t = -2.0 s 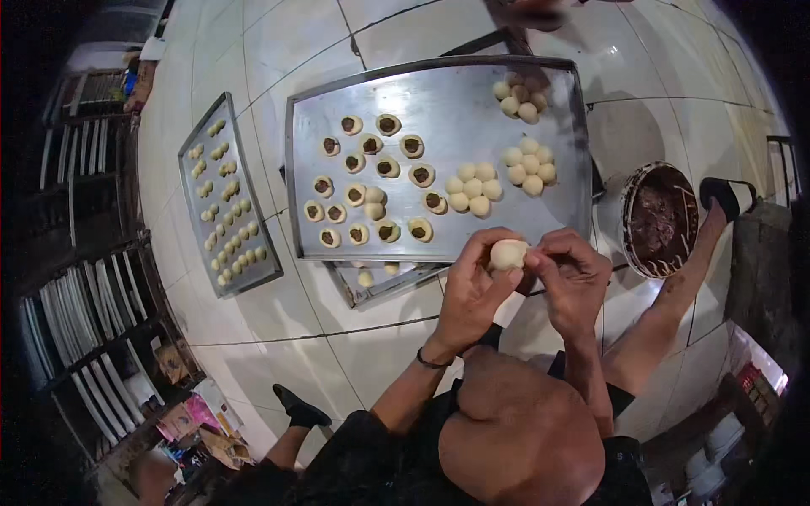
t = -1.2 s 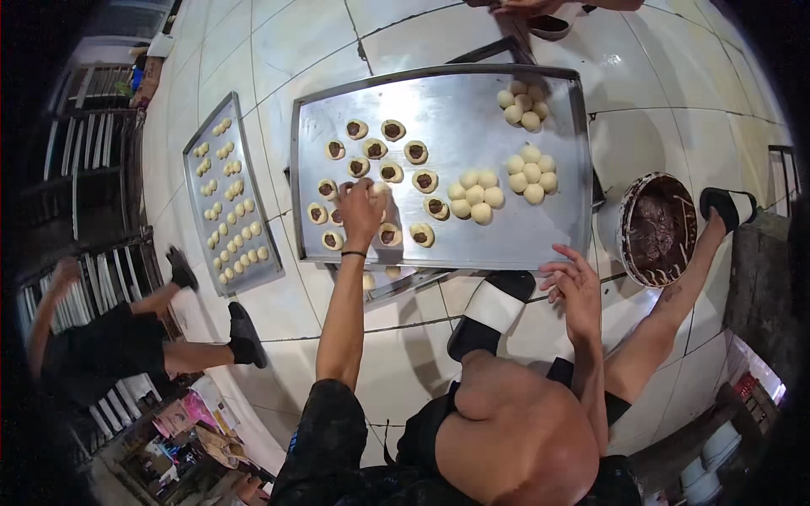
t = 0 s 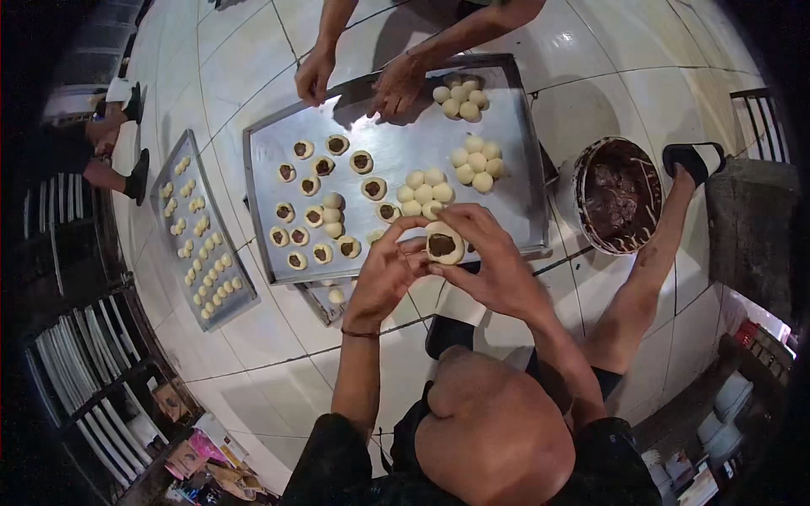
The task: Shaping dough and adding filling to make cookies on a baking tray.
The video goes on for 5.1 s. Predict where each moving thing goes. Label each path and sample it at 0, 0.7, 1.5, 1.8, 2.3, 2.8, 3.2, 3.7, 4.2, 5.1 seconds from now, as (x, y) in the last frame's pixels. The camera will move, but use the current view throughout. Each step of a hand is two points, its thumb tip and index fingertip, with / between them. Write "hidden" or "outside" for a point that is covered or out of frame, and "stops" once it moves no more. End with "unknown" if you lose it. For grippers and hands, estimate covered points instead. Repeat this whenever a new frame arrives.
chocolate-filled dough piece: (443, 244) (447, 247) (463, 278) (451, 275) (440, 268) (439, 272) (391, 255) (341, 206) stops
chocolate-filled dough piece: (314, 215) (314, 215) (314, 215) (314, 215) (314, 215) (314, 215) (314, 215) (309, 217) (304, 218) (432, 251)
left hand: (418, 256)/(424, 219) (433, 252)/(438, 227) (462, 278)/(479, 228) (434, 265)/(454, 214) (437, 265)/(453, 248) (433, 277)/(448, 257) (390, 271)/(386, 239) (340, 220)/(340, 202) (295, 212)/(294, 207) (398, 249)/(415, 227)
right hand: (453, 262)/(442, 221) (461, 263)/(464, 244) (471, 282)/(471, 261) (459, 286)/(458, 271) (449, 280)/(448, 259) (444, 279)/(443, 268) (426, 290)/(422, 247) (477, 278)/(475, 244) (476, 276)/(468, 251) (448, 269)/(439, 226)

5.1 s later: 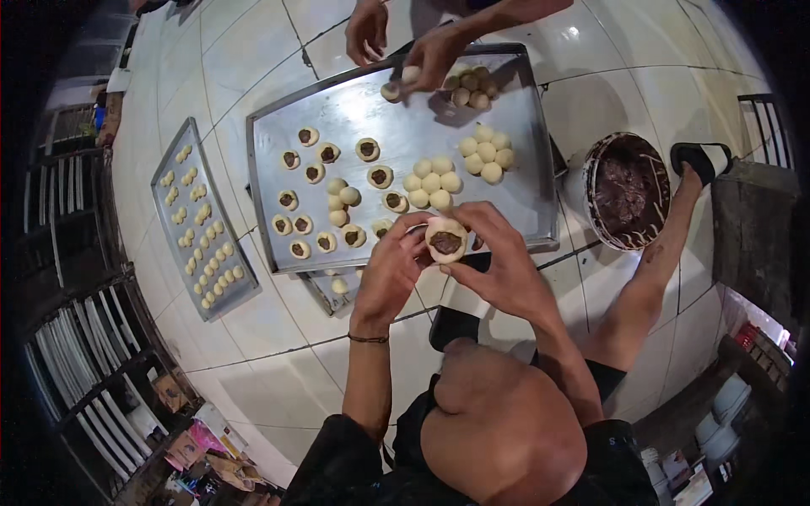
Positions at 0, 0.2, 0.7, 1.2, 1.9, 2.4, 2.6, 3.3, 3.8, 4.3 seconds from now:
chocolate-filled dough piece: (444, 240) (456, 242) (458, 245) (467, 265) (457, 247) (435, 257) (430, 260) (307, 204) (317, 197) (333, 186)
chocolate-filled dough piece: (380, 176) (380, 176) (380, 176) (380, 176) (380, 176) (380, 176) (380, 176) (380, 176) (380, 176) (396, 181)
left hand: (413, 238)/(429, 216) (446, 255)/(442, 217) (450, 246)/(431, 199) (452, 249)/(428, 203) (462, 263)/(459, 220) (441, 253)/(453, 241) (443, 261)/(457, 244) (312, 209)/(305, 198) (352, 184)/(350, 168) (374, 187)/(377, 171)
right hand: (463, 260)/(456, 215) (466, 266)/(461, 232) (467, 264)/(472, 242) (472, 275)/(475, 260) (466, 273)/(469, 252) (451, 273)/(451, 258) (458, 266)/(456, 253) (497, 277)/(484, 241) (518, 271)/(505, 245) (501, 252)/(494, 218)

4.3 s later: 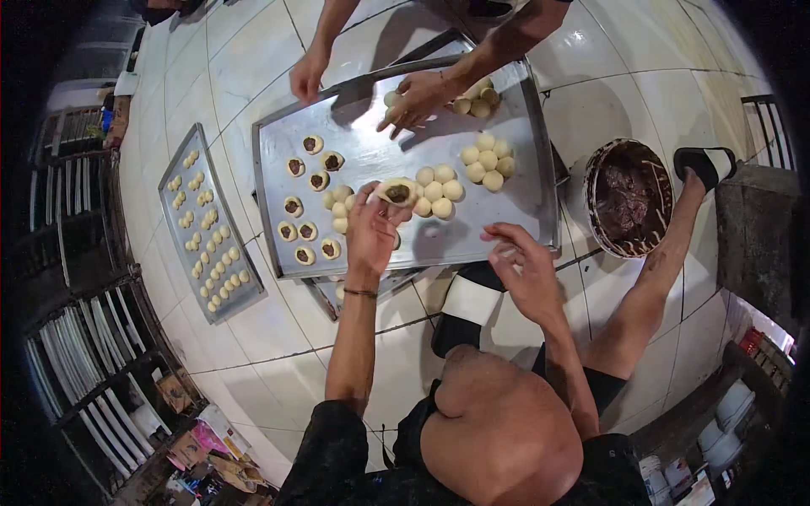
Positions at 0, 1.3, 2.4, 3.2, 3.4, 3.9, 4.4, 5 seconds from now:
chocolate-filled dough piece: (397, 192) (491, 254) (484, 257) (484, 265) (469, 267) (443, 257) (432, 260) (419, 258)
left hand: (374, 199)/(378, 183) (480, 276)/(484, 228) (469, 263)/(472, 235) (455, 296)/(492, 243) (440, 271)/(466, 227) (446, 265)/(455, 240) (434, 261)/(454, 249) (436, 275)/(430, 240)
right hand: (496, 263)/(489, 230) (495, 267)/(509, 256) (482, 273)/(491, 249) (479, 285)/(484, 272) (470, 289)/(475, 275) (461, 275)/(461, 261) (449, 274)/(446, 258) (454, 266)/(448, 237)

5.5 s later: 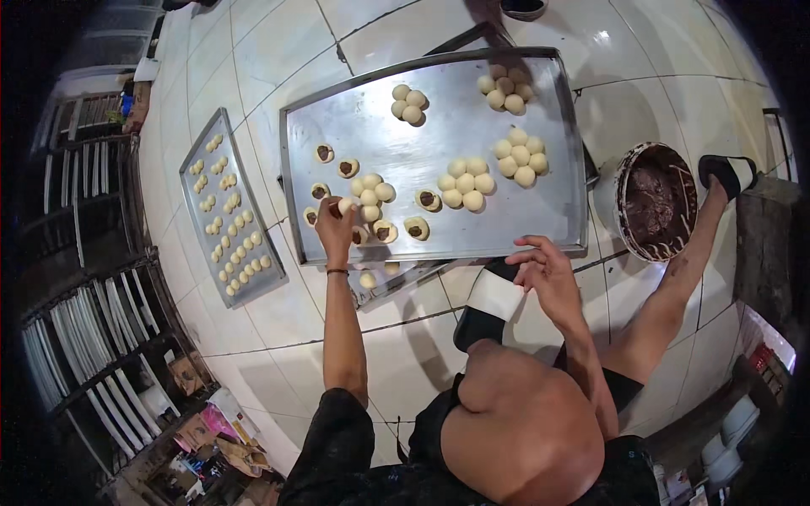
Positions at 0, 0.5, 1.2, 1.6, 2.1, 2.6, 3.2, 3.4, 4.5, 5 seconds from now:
chocolate-filled dough piece: (385, 231) (385, 231) (409, 220) (538, 234) (531, 231) (540, 253) (551, 272) (546, 263) (480, 250) (368, 217)
left hand: (350, 210)/(335, 194) (363, 200)/(355, 186) (412, 210)/(417, 212) (514, 232)/(519, 210) (512, 235)/(499, 200) (513, 253)/(498, 202) (517, 266)/(496, 197) (500, 261)/(491, 201) (478, 257)/(478, 227) (384, 216)/(361, 207)
right hand: (529, 277)/(517, 245) (553, 262)/(542, 236) (545, 269)/(537, 242) (535, 255)/(541, 212) (523, 259)/(532, 240) (530, 274)/(534, 257) (528, 291)/(535, 275) (521, 287)/(525, 272) (501, 260)/(498, 228) (531, 274)/(529, 239)

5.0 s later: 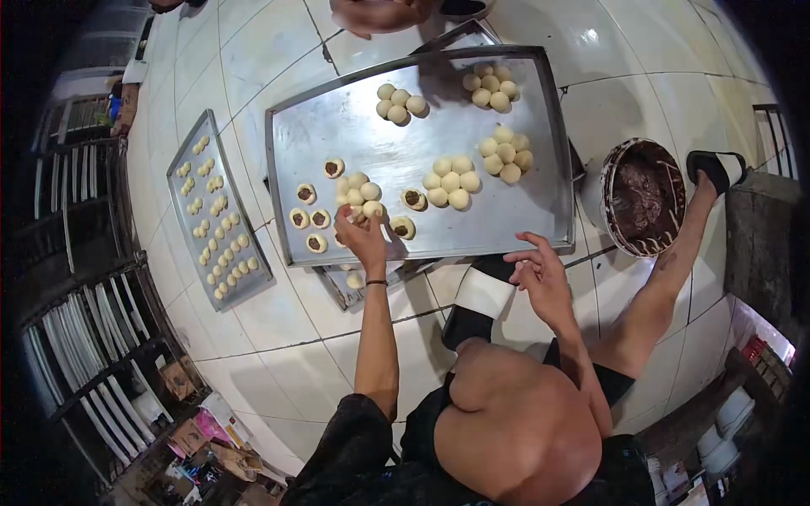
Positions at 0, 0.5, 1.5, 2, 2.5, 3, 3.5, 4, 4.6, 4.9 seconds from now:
chocolate-filled dough piece: (414, 199) (414, 199) (422, 190) (466, 218) (492, 228) (505, 248) (487, 258) (501, 266) (494, 282) (499, 253)
left hand: (372, 213)/(349, 204) (360, 193)/(330, 193) (415, 192)/(411, 180) (441, 219)/(455, 191) (489, 233)/(481, 200) (491, 245)/(470, 192) (488, 243)/(459, 195) (488, 258)/(471, 194) (462, 270)/(434, 186) (492, 265)/(496, 227)
right hand: (522, 270)/(520, 235) (532, 260)/(528, 228) (542, 256)/(536, 235) (498, 242)/(499, 195) (504, 255)/(508, 234) (516, 263)/(523, 233) (500, 274)/(507, 257) (503, 285)/(510, 280) (503, 292)/(505, 284) (508, 271)/(510, 257)

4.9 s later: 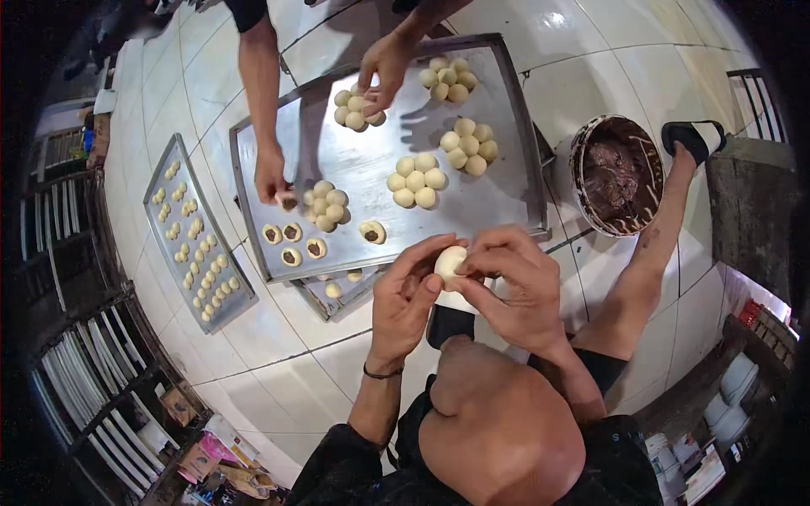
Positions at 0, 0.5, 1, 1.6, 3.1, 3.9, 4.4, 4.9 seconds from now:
chocolate-filled dough piece: (452, 264) (445, 272) (440, 264) (393, 268) (261, 202) hidden hidden hidden
chocolate-filled dough piece: (271, 234) (271, 234) (271, 234) (271, 234) (338, 210) (408, 238) (426, 267) (424, 268)
left hand: (447, 277)/(450, 235) (442, 270)/(451, 247) (434, 259)/(461, 255) (415, 262)/(427, 249) (296, 210)/(324, 196) (391, 245)/(399, 219) (413, 260)/(418, 228) (392, 258)/(415, 220)
right hand: (464, 282)/(463, 268) (461, 287)/(457, 267) (459, 279)/(451, 263) (427, 267)/(418, 251) (427, 267)/(410, 215) (414, 264)/(412, 238) (422, 283)/(423, 267) (422, 286)/(423, 271)

